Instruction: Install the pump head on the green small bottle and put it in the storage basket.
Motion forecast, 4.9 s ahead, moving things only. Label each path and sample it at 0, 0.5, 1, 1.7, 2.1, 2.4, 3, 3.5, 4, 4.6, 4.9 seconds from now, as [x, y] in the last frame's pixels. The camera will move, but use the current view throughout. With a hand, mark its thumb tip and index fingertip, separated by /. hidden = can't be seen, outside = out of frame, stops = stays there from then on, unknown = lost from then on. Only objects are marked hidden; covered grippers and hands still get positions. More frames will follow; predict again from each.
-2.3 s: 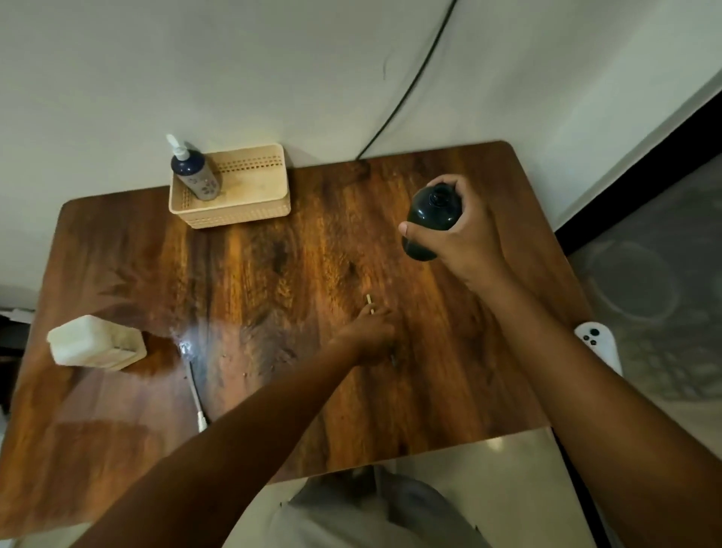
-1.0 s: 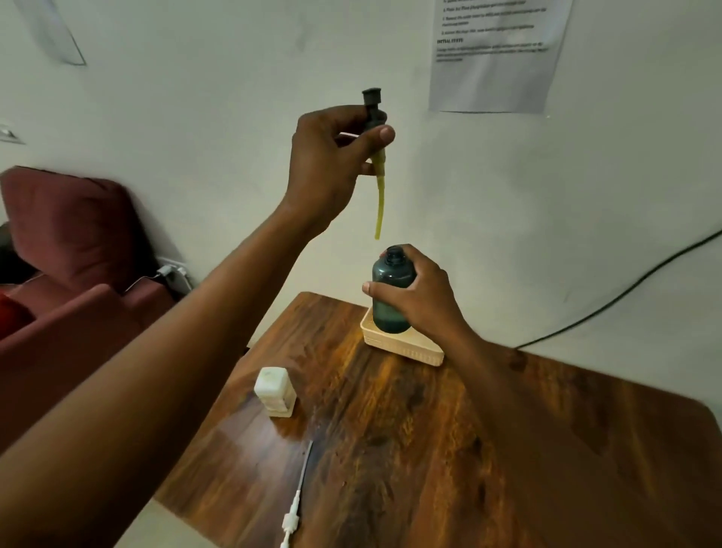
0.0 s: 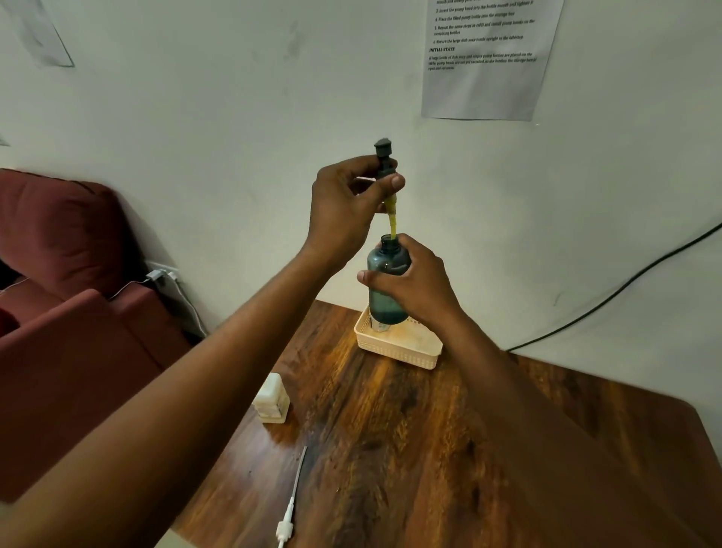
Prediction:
small green bottle: [388, 279] [396, 278] [414, 266] [409, 259] [409, 256] [405, 261] [406, 260] [409, 258] [412, 252] [411, 247] [420, 251]
dark green pump head: [386, 173] [395, 220] [411, 210] [411, 196] [410, 190] [409, 192] [409, 189] [413, 188] [419, 182] [414, 175] [426, 178]
left hand: [394, 179]/[386, 166] [401, 226]/[399, 213] [421, 201]/[405, 205] [422, 207]/[413, 203] [421, 200]/[417, 191] [402, 207]/[414, 181] [396, 205]/[395, 140] [397, 201]/[418, 187] [406, 183]/[410, 137] [430, 187]/[414, 156] [411, 190]/[429, 136]
right hand: [360, 268]/[384, 238] [372, 259]/[389, 229] [383, 245]/[410, 229] [377, 237]/[402, 221] [377, 230]/[401, 213] [372, 236]/[391, 219] [373, 233]/[396, 210] [376, 230]/[399, 210] [380, 222]/[406, 201] [378, 217]/[405, 193] [387, 222]/[403, 202]

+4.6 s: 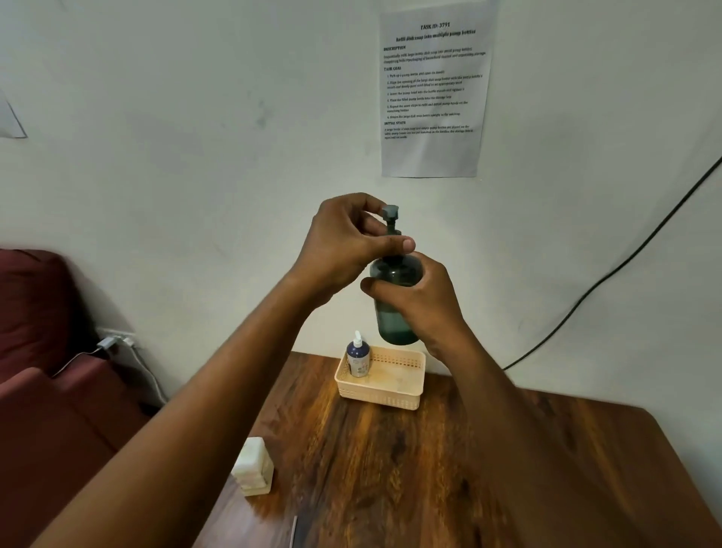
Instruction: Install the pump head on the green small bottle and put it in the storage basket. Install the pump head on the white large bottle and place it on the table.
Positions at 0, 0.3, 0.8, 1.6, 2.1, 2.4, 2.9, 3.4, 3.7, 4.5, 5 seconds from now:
small green bottle: [396, 298] [404, 301] [413, 304] [403, 308] [383, 325] [382, 348] [380, 357] stops
dark green pump head: [391, 235] [402, 237] [407, 238] [399, 269] [390, 306] [389, 334] [385, 346] [381, 341] stops
left hand: [408, 246]/[391, 219] [392, 250]/[401, 202] [404, 251]/[398, 174] [366, 287]/[348, 253] [354, 314]/[344, 291] [354, 334]/[346, 311] [354, 348]/[346, 326] [349, 349]/[338, 326] [334, 368]/[319, 340] [269, 481]/[236, 440] [266, 498]/[218, 453]
right hand: [363, 274]/[384, 251] [373, 278]/[384, 258] [382, 285]/[384, 268] [377, 297]/[392, 280] [368, 324]/[387, 307] [369, 351]/[385, 334] [367, 361]/[384, 345] [361, 357]/[387, 336] [343, 377]/[373, 342] [288, 504]/[313, 429] outside/[266, 525]

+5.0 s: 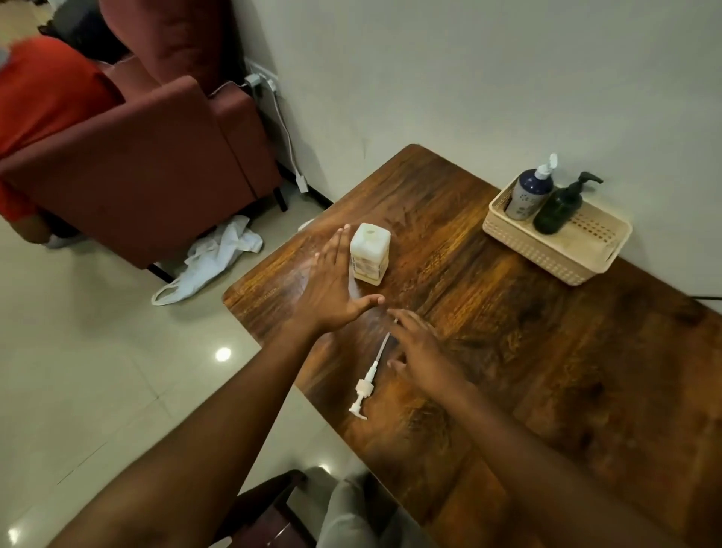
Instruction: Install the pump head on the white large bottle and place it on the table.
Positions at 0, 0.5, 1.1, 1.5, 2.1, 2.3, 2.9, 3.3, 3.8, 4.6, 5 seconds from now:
large white bottle: [370, 253] [370, 250] [423, 219] [550, 210] [708, 239] [713, 243] outside outside outside outside outside
white pump head: [364, 386] [366, 389] [435, 312] [662, 186] hidden outside outside outside outside outside outside
left hand: [387, 294]/[349, 227] [392, 268]/[348, 225] [436, 237]/[410, 204] [577, 237]/[549, 183] outside outside outside outside outside outside outside
right hand: [389, 361]/[376, 315] [380, 381]/[363, 363] [451, 320]/[447, 303] [653, 216]/[669, 193] outside outside outside outside outside outside outside

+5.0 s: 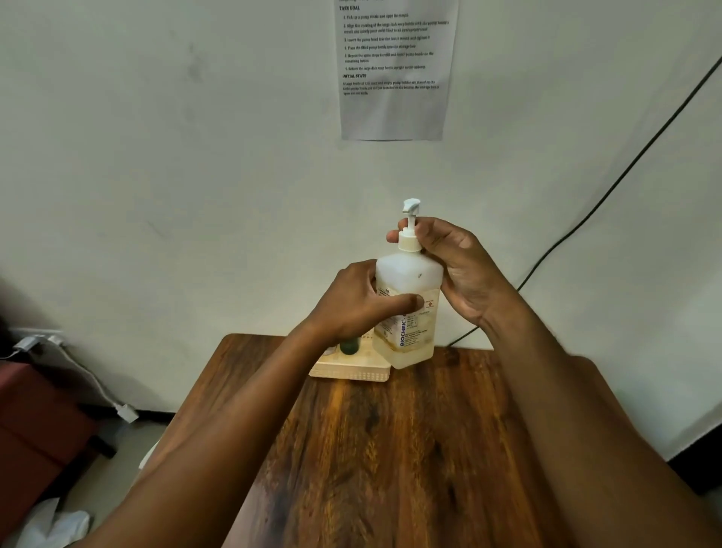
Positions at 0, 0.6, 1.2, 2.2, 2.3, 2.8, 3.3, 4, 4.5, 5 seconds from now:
large white bottle: [406, 307] [406, 285] [406, 277] [396, 267] [395, 264] [399, 267] [400, 267] [405, 269] [436, 273] [438, 297]
white pump head: [410, 236] [414, 211] [411, 204] [400, 196] [399, 193] [403, 194] [406, 198] [412, 209] [446, 222] [445, 268]
left hand: [421, 293]/[408, 275] [422, 272]/[403, 257] [422, 265]/[402, 245] [414, 256]/[388, 234] [416, 256]/[388, 232] [420, 256]/[393, 234] [418, 259]/[393, 236] [427, 268]/[397, 243] [424, 273]/[389, 241] [416, 297]/[394, 275]
right hand: [418, 226]/[400, 229] [410, 217]/[409, 204] [421, 204]/[410, 184] [403, 202]/[404, 185] [392, 203]/[405, 189] [388, 208]/[409, 191] [405, 207]/[410, 183] [407, 213]/[409, 197] [442, 227]/[446, 216] [441, 274]/[443, 265]

